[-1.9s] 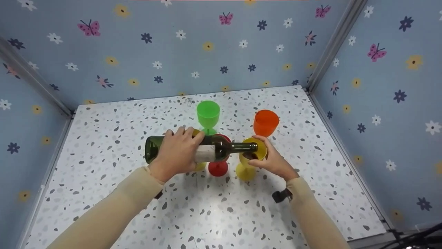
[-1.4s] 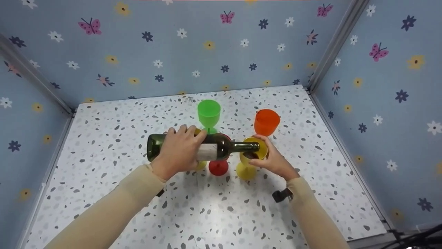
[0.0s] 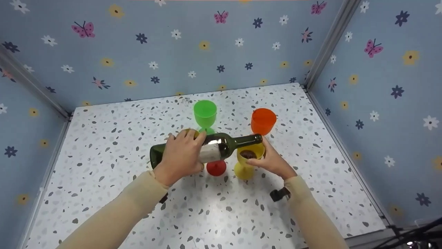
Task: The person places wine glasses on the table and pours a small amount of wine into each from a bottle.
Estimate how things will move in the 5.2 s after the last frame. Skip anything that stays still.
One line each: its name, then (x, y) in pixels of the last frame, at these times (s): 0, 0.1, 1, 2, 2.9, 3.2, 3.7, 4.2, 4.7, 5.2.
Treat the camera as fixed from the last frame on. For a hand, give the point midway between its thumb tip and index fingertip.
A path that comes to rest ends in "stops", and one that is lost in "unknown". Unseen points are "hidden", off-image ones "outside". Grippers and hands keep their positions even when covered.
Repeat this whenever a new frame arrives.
green wine bottle: (204, 149) (205, 150) (195, 150) (188, 144) (190, 132) (192, 129) (196, 126) stops
orange plastic wine glass: (263, 123) (263, 123) (263, 123) (263, 123) (251, 128) stops
left hand: (198, 143) (197, 144) (193, 147) (187, 143) (185, 130) (186, 127) (190, 125) (194, 123) stops
right hand: (244, 144) (245, 144) (243, 141) (264, 111) (246, 119) stops

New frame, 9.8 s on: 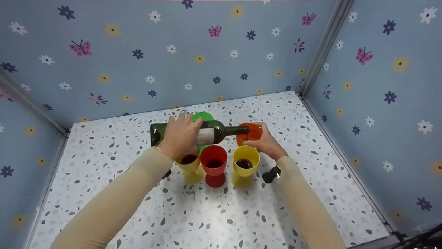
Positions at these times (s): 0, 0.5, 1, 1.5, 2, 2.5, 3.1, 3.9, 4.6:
green wine bottle: (198, 133) (200, 134) (201, 133) (201, 133) (201, 134) (200, 134) (199, 134) (190, 128) (169, 129)
orange plastic wine glass: (249, 138) (249, 137) (250, 137) (249, 137) (247, 137) (248, 137) (247, 138) (241, 139) (227, 143)
left hand: (193, 131) (193, 132) (196, 131) (196, 132) (195, 132) (195, 131) (194, 132) (186, 126) (164, 129)

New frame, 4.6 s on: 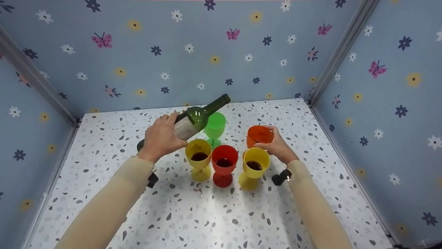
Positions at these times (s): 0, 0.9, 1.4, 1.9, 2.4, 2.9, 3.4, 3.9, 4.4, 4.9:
green wine bottle: (183, 126) (169, 132) (168, 133) (167, 134) (166, 135) (166, 134) stops
orange plastic wine glass: (259, 140) (266, 131) stops
left hand: (178, 125) (164, 131) (162, 132) (162, 133) (160, 134) (161, 133) (161, 132) (160, 131) stops
right hand: (254, 132) (259, 126) (242, 108) (220, 112) (212, 118) stops

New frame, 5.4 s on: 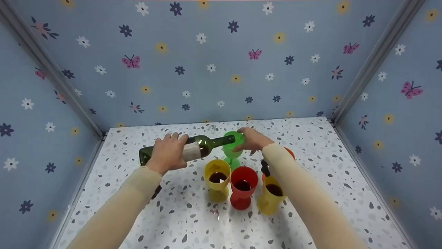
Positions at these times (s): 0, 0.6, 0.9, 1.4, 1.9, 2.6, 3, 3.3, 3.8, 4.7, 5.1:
green wine bottle: (187, 149) (188, 147) (188, 147) (188, 146) (188, 144) (187, 143) stops

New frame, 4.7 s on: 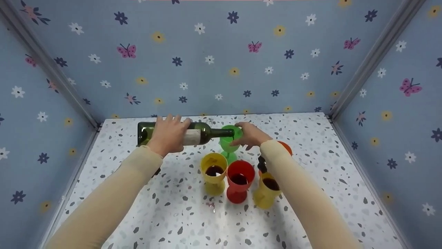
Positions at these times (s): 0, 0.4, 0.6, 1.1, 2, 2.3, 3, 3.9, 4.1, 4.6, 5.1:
green wine bottle: (186, 133) (186, 134) (186, 133) (186, 132) (186, 131) (186, 131) (186, 131) (187, 131) (187, 132) (179, 137) (167, 149)
left hand: (181, 131) (181, 131) (181, 130) (181, 130) (182, 128) (182, 128) (182, 128) (184, 127) (182, 128) (175, 133) (162, 145)

